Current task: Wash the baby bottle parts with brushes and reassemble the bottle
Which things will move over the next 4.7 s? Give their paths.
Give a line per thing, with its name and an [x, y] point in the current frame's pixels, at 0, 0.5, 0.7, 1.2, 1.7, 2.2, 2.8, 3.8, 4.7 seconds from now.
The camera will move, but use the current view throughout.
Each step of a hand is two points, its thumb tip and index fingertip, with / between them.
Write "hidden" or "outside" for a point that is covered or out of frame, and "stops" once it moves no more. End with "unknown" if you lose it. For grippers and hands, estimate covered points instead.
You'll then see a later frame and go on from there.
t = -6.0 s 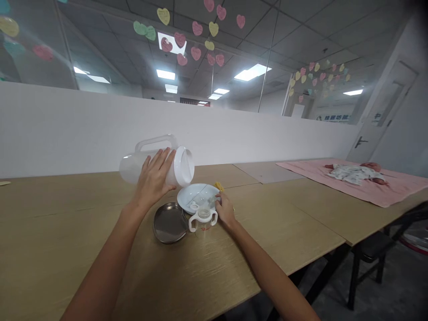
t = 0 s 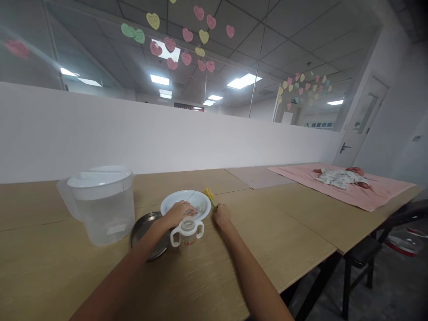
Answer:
yellow sponge brush with green handle: [211, 198] [215, 195] [214, 193] [207, 178] [197, 185] [192, 189] [186, 204] [192, 200] [195, 199]
clear bottle straw with disc end: hidden hidden hidden [188, 184] [179, 181] [169, 178] [159, 179] [154, 188] [134, 253]
left hand: [195, 214]/[198, 216] [195, 221]/[193, 225] [195, 215]/[193, 220] [192, 193]/[189, 187] [185, 184]/[187, 184] [174, 178]/[178, 176] [163, 173]/[167, 172] [164, 188]/[163, 190] [176, 212]/[174, 212]
right hand: [219, 213]/[216, 211] [219, 209]/[218, 201] [219, 208]/[218, 200] [219, 197]/[213, 198] [210, 201]/[206, 207] [207, 202]/[205, 210] [205, 206]/[207, 216] [211, 207]/[212, 214] [208, 204]/[208, 204]

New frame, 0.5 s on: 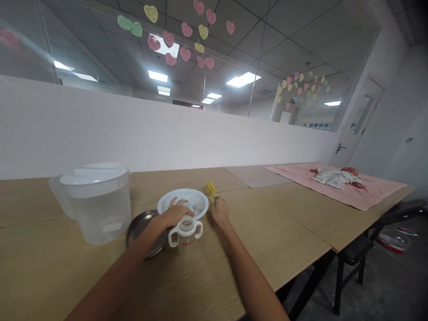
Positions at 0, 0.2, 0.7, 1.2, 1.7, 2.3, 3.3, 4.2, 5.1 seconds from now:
yellow sponge brush with green handle: [213, 193] [212, 192] [205, 176] [195, 183] [190, 187] [184, 202] [190, 199] stops
clear bottle straw with disc end: hidden hidden [186, 183] [177, 179] [166, 176] [156, 177] [151, 186] [129, 252] [129, 252]
left hand: [192, 219]/[190, 224] [192, 213]/[190, 218] [189, 191]/[187, 186] [183, 182]/[185, 182] [171, 176]/[176, 174] [160, 170]/[165, 170] [161, 186]/[160, 188] [174, 210]/[171, 210] [186, 206]/[185, 204]
right hand: [217, 208]/[215, 200] [217, 206]/[216, 198] [217, 196]/[211, 196] [208, 200]/[204, 206] [205, 201]/[203, 208] [202, 205]/[205, 214] [208, 205]/[209, 213] [205, 202]/[205, 202] [206, 200]/[208, 206]

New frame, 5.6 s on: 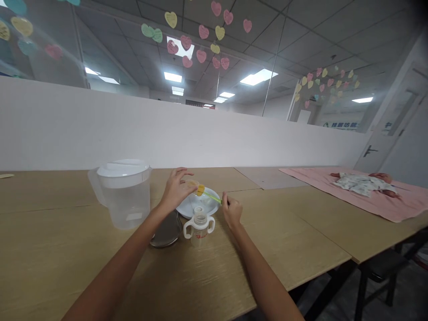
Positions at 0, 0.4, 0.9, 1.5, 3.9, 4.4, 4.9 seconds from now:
left hand: [195, 187]/[194, 177] [183, 190]/[198, 172] [199, 200]/[203, 175] [191, 178]/[192, 177] unknown
right hand: [225, 194]/[223, 206] [228, 195]/[226, 207] [228, 198]/[227, 211] [229, 196]/[228, 209] [216, 196]/[217, 195] [233, 188]/[229, 189] [228, 190]/[223, 194]

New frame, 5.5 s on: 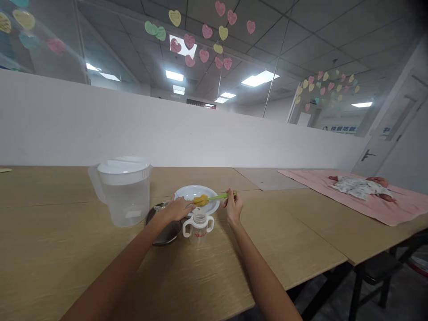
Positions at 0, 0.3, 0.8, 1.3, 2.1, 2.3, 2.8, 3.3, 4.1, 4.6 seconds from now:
yellow sponge brush with green handle: [209, 199] [209, 198] [215, 190] [213, 190] [217, 185] [213, 189] [215, 193] [213, 191] [215, 196] [212, 199]
clear silicone nipple: hidden [190, 200] [192, 190] [194, 186] [197, 182] [195, 184] [196, 183] [197, 186] [193, 185] [167, 221]
left hand: [196, 206]/[196, 205] [194, 202]/[193, 203] [189, 196]/[194, 188] [195, 187]/[194, 185] [195, 186]/[194, 183] [193, 185]/[194, 183] [195, 184]/[193, 183] [197, 184]/[193, 185] [193, 185]/[191, 184] [164, 220]/[170, 215]
right hand: [231, 189]/[227, 194] [234, 189]/[230, 194] [241, 190]/[237, 195] [239, 191]/[236, 195] [240, 191]/[237, 195] [239, 190]/[236, 195] [240, 191]/[237, 196] [239, 190]/[236, 195] stops

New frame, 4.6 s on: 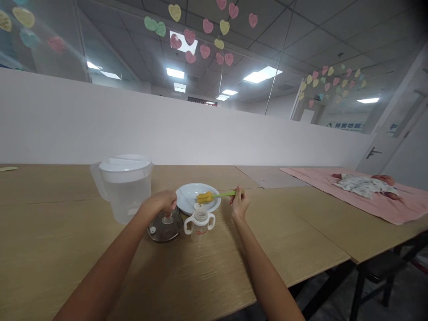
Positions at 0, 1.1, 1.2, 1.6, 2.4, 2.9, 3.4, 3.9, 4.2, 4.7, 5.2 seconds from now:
yellow sponge brush with green handle: [213, 196] [211, 199] [211, 200] [212, 201] [214, 199] [215, 193] [215, 190] [219, 184] stops
white bottle collar ring: [199, 207] [199, 207] [191, 211] [191, 211] [195, 205] [197, 194] [197, 190] [198, 186] [199, 186] [198, 183] [200, 182]
left hand: [166, 217]/[172, 212] [185, 204]/[188, 208] [187, 207]/[189, 211] [189, 206]/[187, 212] [196, 207]/[197, 205] [196, 199]/[199, 193] [198, 196]/[200, 185] [201, 194]/[199, 182] [202, 193]/[201, 182] [202, 190]/[200, 177] [203, 190]/[201, 177]

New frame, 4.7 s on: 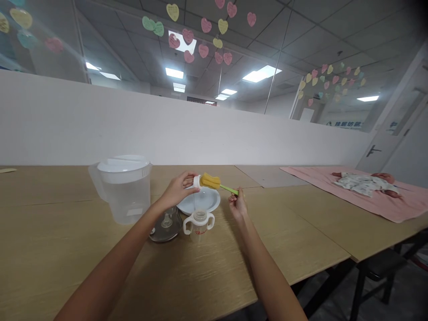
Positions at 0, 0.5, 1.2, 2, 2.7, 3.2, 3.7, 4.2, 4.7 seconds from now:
yellow sponge brush with green handle: [218, 185] [218, 185] [219, 187] [221, 186] [225, 183] [217, 184] [206, 190] [209, 191] [225, 186]
baby bottle with white handles: [199, 223] [199, 223] [199, 223] [199, 224] [205, 215] [187, 187] [185, 190] [180, 189] [197, 190]
white bottle collar ring: [197, 183] [198, 182] [164, 218] [167, 223] stops
left hand: [201, 190]/[198, 177] [201, 190]/[200, 177] [167, 221]/[170, 214] [206, 223]/[200, 207] [208, 225]/[211, 208] [200, 194]/[196, 176] [186, 192]/[196, 180] [183, 188]/[195, 182] [205, 189]/[196, 167]
right hand: [242, 185]/[237, 191] [243, 184]/[236, 190] [241, 186]/[237, 192] [243, 185]/[238, 191] [244, 185]/[240, 191] [242, 182]/[236, 188] [225, 186]/[219, 190] [236, 184]/[233, 189] [242, 189]/[240, 194]

